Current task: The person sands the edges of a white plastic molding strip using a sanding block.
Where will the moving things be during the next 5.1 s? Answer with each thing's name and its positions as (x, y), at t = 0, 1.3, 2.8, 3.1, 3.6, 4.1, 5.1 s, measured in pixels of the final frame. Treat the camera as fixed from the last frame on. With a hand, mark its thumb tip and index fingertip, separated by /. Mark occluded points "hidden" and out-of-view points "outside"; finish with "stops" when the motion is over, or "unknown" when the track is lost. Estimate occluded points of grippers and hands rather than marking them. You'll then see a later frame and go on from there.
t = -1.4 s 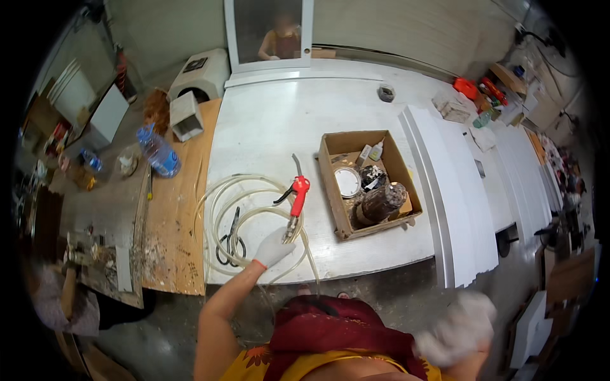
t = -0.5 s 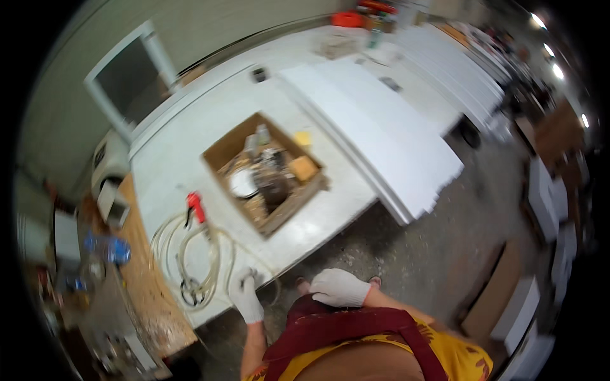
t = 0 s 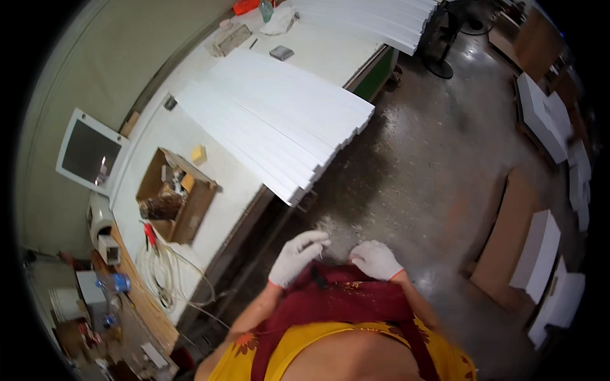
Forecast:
left hand: (320, 247)/(325, 236) (446, 93)/(447, 95) (345, 66)/(343, 67) (347, 48)/(346, 49) (357, 50)/(358, 53) (357, 52)/(355, 56) (369, 37)/(370, 37)
right hand: (356, 260)/(355, 256) (453, 158)/(449, 155) (375, 70)/(369, 71) (382, 44)/(378, 44) (415, 37)/(411, 28) (423, 51)/(420, 61) (425, 69)/(418, 66)

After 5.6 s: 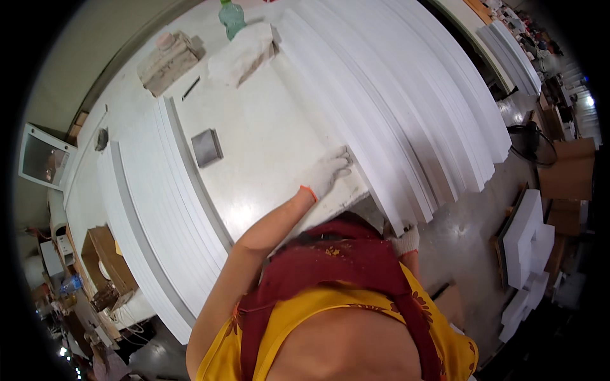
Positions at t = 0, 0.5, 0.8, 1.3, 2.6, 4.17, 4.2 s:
long white molding strip: hidden (356, 144) (360, 144) (287, 179) (292, 194) (300, 182) (298, 180)
thin black scraper blade: (191, 89) (191, 89) (191, 89) (191, 89) (191, 89) (199, 104) (199, 105)
left hand: (344, 163)/(347, 153) (355, 209)/(360, 201) (368, 211)/(366, 198) (261, 212)/(316, 193) (305, 317)/(290, 300) (317, 302)/(300, 296) (316, 302)/(302, 298)
right hand: (403, 220)/(397, 214) (407, 228)/(392, 227) (412, 233)/(397, 232) (348, 212)/(336, 221) (290, 175)/(305, 184) (207, 101)/(208, 99) (208, 102)/(209, 100)

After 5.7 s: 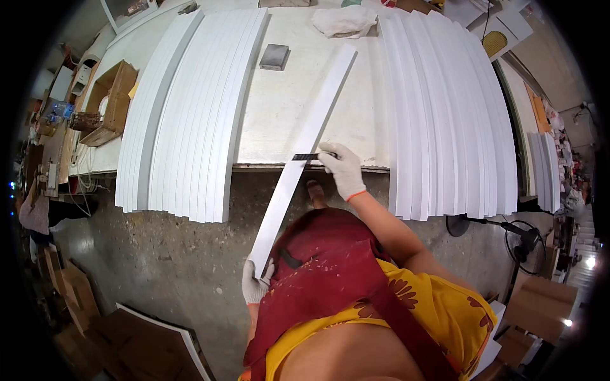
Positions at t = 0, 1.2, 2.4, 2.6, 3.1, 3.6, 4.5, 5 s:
long white molding strip: (303, 150) (314, 164) (316, 161) (316, 163) (316, 164) (316, 164) (310, 170) (306, 168)
thin black scraper blade: (311, 156) (344, 51) (344, 55) (342, 52) (345, 53) (326, 82) (309, 100) (266, 209)
left hand: (249, 262)/(255, 254) (242, 288)/(253, 285) (247, 283)/(256, 279) (247, 286)/(256, 281) (246, 284)/(255, 279) (249, 284)/(257, 277) (251, 275)/(259, 270) (253, 260)/(264, 251)
right hand: (322, 156)/(319, 150) (354, 58)/(350, 54) (355, 65)/(348, 57) (353, 63)/(347, 55) (355, 63)/(349, 57) (342, 100)/(334, 96) (329, 109)/(317, 98) (296, 207)/(282, 204)

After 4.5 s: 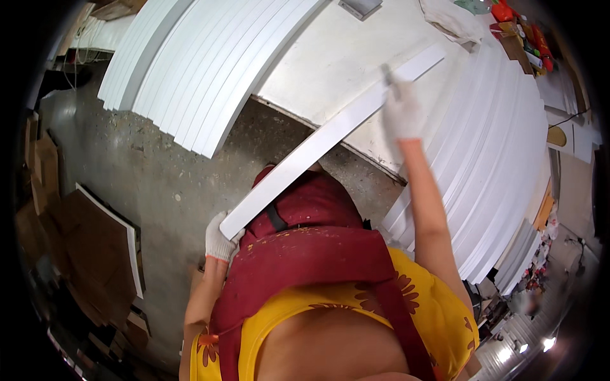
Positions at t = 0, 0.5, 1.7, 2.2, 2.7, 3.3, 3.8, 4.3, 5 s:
thin black scraper blade: (388, 76) (291, 166) (329, 133) (344, 130) (332, 134) (329, 137) (297, 159) (400, 64) (393, 84)
left hand: (220, 213)/(230, 211) (228, 199)/(245, 194) (240, 179)/(261, 170) (241, 181)/(260, 171) (240, 180)/(259, 170) (239, 181)/(257, 171) stops
right hand: (392, 92)/(386, 73) (302, 172)/(289, 161) (333, 148)/(330, 130) (347, 144)/(346, 122) (340, 146)/(332, 126) (336, 150)/(329, 129) (308, 169)/(301, 152) (401, 71)/(401, 61) (390, 87)/(391, 76)

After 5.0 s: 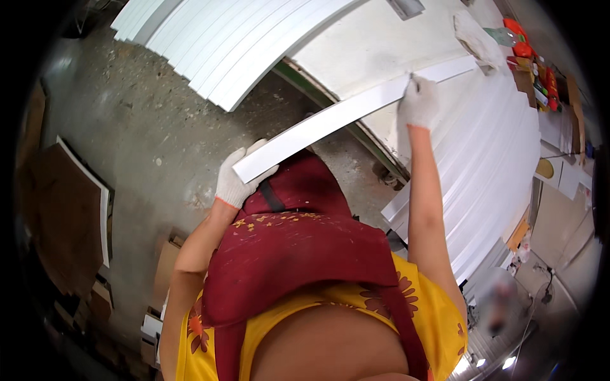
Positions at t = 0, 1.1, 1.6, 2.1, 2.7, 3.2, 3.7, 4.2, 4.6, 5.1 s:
long white molding strip: (351, 110) (342, 108) (341, 108) (340, 107) (337, 106) (341, 105) (341, 104) (347, 100) (371, 93) (332, 107)
thin black scraper blade: (415, 82) (294, 125) (284, 141) (277, 139) (270, 137) (261, 151) (266, 143) (272, 135) (276, 129) (451, 60)
left hand: (240, 150)/(263, 142) (237, 133)/(283, 126) (235, 131)/(279, 122) (237, 131)/(282, 124) (233, 129)/(279, 119) (235, 129)/(279, 119) (232, 129)/(279, 117) (233, 130)/(277, 123) (262, 167)/(256, 153) (184, 186)/(201, 183)
right hand: (411, 84)/(414, 75) (298, 135)/(295, 126) (290, 145)/(285, 137) (277, 170)/(261, 165) (282, 145)/(270, 136) (274, 156)/(262, 148) (265, 163)/(254, 157) (276, 154)/(272, 154) (286, 139)/(281, 132) (452, 65)/(452, 61)

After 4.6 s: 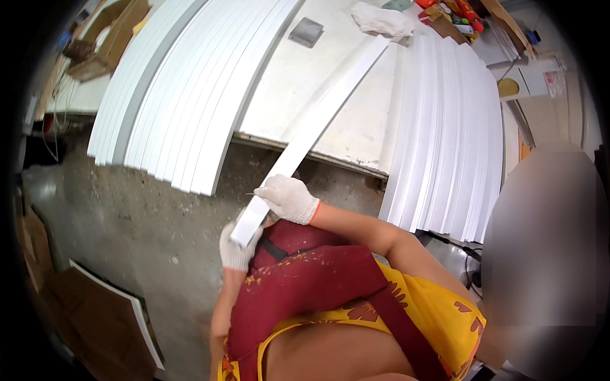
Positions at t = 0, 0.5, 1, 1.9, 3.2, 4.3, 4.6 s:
long white molding strip: (316, 126) (297, 152) (303, 150) (300, 154) (304, 159) (300, 157) (303, 151)
thin black scraper blade: (253, 194) (370, 55) (388, 49) (368, 66) hidden (344, 94) (292, 169)
left hand: (258, 230)/(249, 221) (203, 271)/(216, 264) (207, 274)/(217, 265) (218, 275)/(221, 259) (225, 274)/(229, 260) (242, 250)/(244, 235) (245, 239)/(248, 226)
right hand: (265, 199)/(258, 195) (374, 58)/(372, 55) (391, 54)/(391, 52) (372, 74)/(368, 67) (348, 109)/(342, 96) (344, 105)/(340, 99) (299, 173)/(295, 166)

